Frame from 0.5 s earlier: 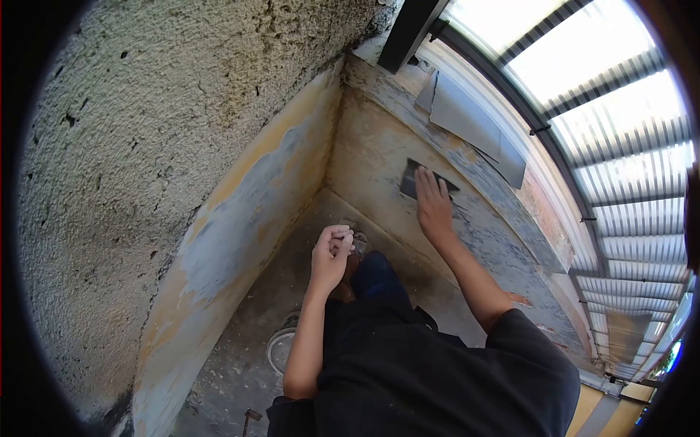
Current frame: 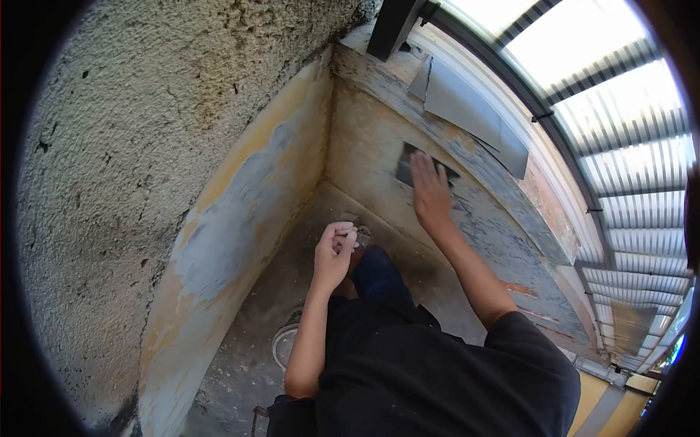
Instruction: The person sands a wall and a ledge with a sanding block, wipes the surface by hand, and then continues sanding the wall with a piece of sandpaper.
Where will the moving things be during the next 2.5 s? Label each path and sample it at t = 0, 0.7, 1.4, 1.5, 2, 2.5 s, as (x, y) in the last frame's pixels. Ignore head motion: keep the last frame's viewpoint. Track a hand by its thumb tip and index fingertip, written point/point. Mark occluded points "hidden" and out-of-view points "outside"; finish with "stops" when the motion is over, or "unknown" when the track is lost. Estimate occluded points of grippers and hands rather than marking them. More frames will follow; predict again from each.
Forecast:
dark sheet of sandpaper: (424, 168) (372, 127) (429, 164) (435, 168) (430, 163) (430, 165)
left hand: (353, 234)/(350, 226) (346, 231)/(343, 224) (357, 210)/(354, 200) (355, 211)/(352, 202) (344, 208)/(341, 200) (335, 214)/(332, 205)
right hand: (421, 186)/(417, 158) (372, 146)/(365, 116) (425, 181)/(422, 150) (430, 184)/(427, 153) (427, 181)/(423, 150) (425, 181)/(420, 150)

